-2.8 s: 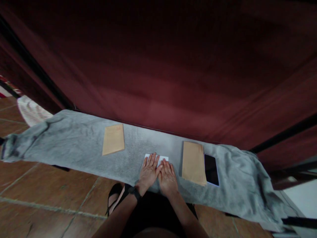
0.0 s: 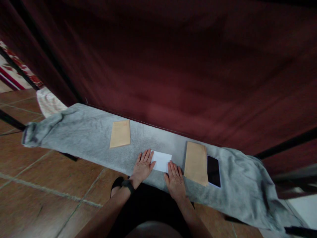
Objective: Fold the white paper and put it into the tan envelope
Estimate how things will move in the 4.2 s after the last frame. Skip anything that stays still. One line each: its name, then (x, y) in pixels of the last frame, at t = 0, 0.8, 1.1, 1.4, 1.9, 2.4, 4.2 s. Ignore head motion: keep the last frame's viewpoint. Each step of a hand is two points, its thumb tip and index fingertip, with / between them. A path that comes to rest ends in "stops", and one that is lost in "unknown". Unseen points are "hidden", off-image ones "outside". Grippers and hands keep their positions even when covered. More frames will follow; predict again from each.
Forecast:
folded white paper: (159, 161) (159, 161) (159, 162) (164, 143) (158, 164) (155, 163) (158, 164)
left hand: (154, 163)/(153, 153) (165, 159)/(168, 154) (164, 155)/(167, 156) (167, 153)/(168, 154) (164, 176)/(166, 170) (160, 170)/(163, 160) (153, 155)/(153, 155)
right hand: (166, 174)/(168, 164) (171, 179)/(167, 172) (173, 179)/(169, 170) (177, 177)/(176, 167) (174, 174)/(172, 165) (161, 167)/(164, 159) (163, 172)/(168, 162)

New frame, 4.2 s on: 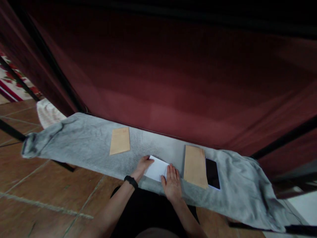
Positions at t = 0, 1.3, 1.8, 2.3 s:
tan envelope: (120, 141) (119, 140) (122, 142) (137, 161)
left hand: (153, 161)/(153, 160) (121, 151)/(119, 149) (120, 150)/(117, 150) (147, 174)/(143, 174)
right hand: (163, 177)/(167, 166) (171, 173)/(168, 172) (170, 172)/(169, 171) (154, 167)/(154, 164)

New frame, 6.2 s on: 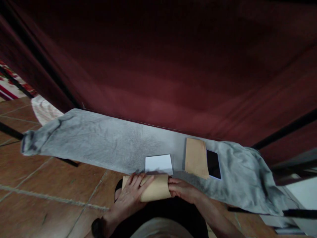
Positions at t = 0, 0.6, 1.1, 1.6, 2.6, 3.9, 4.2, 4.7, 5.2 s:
folded white paper: (158, 165) (158, 166) (168, 153) (163, 168) (159, 170) (162, 169) hidden hidden hidden
tan envelope: (147, 187) (126, 180) (128, 179) (129, 178) (148, 171) (154, 171) (159, 160) (157, 157) (160, 153)
left hand: (141, 196)/(152, 178) (127, 190)/(126, 170) (127, 191)/(128, 169) (129, 189)/(131, 167) (145, 180)/(152, 160) (149, 181)/(158, 161) (152, 170)/(147, 153) (162, 171)/(159, 167) (157, 162)/(154, 156)
right hand: (166, 182)/(164, 181) (166, 167)/(169, 162) (178, 158)/(178, 157) (176, 164)/(173, 166) (171, 165)/(168, 167) (172, 168)/(173, 161) (174, 164)/(173, 163) (172, 165)/(171, 163) (170, 164)/(170, 165)

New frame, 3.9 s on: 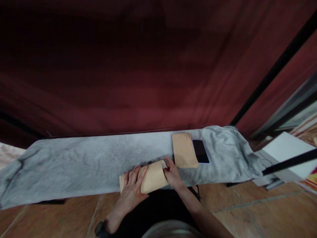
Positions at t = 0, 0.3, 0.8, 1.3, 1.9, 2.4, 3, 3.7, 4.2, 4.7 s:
tan envelope: (145, 179) (148, 167) (145, 164) (149, 159) stops
left hand: (143, 191)/(146, 168) (141, 179)/(132, 164) (153, 177)/(149, 173) (147, 169)/(143, 163) (146, 179)/(146, 168) (144, 178)/(148, 170) (145, 177)/(149, 171) (154, 148)/(152, 141) (156, 158)/(157, 149) (158, 173)/(160, 161)
right hand: (162, 170)/(162, 163) (163, 165)/(163, 165) (161, 167)/(161, 165) (159, 166)/(161, 167) (157, 171)/(159, 173) (159, 173)/(159, 177) (164, 167)/(163, 166) (159, 171)/(153, 166) (161, 171)/(155, 166) (162, 167)/(158, 164)

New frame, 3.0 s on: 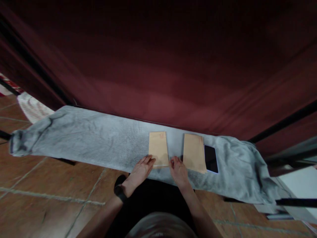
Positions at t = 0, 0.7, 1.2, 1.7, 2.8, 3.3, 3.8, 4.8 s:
left hand: (151, 166)/(156, 161) (164, 141)/(163, 133) (165, 152)/(167, 143) (164, 165)/(168, 155) (165, 176)/(170, 165) (165, 176)/(170, 166) (164, 177)/(169, 167) (164, 158)/(166, 150)
right hand: (171, 162)/(170, 161) (166, 164)/(161, 158) (167, 165)/(162, 158) (169, 162)/(165, 158) (160, 152)/(158, 144) (160, 149)/(158, 143) (161, 155)/(159, 147) (164, 172)/(161, 165)

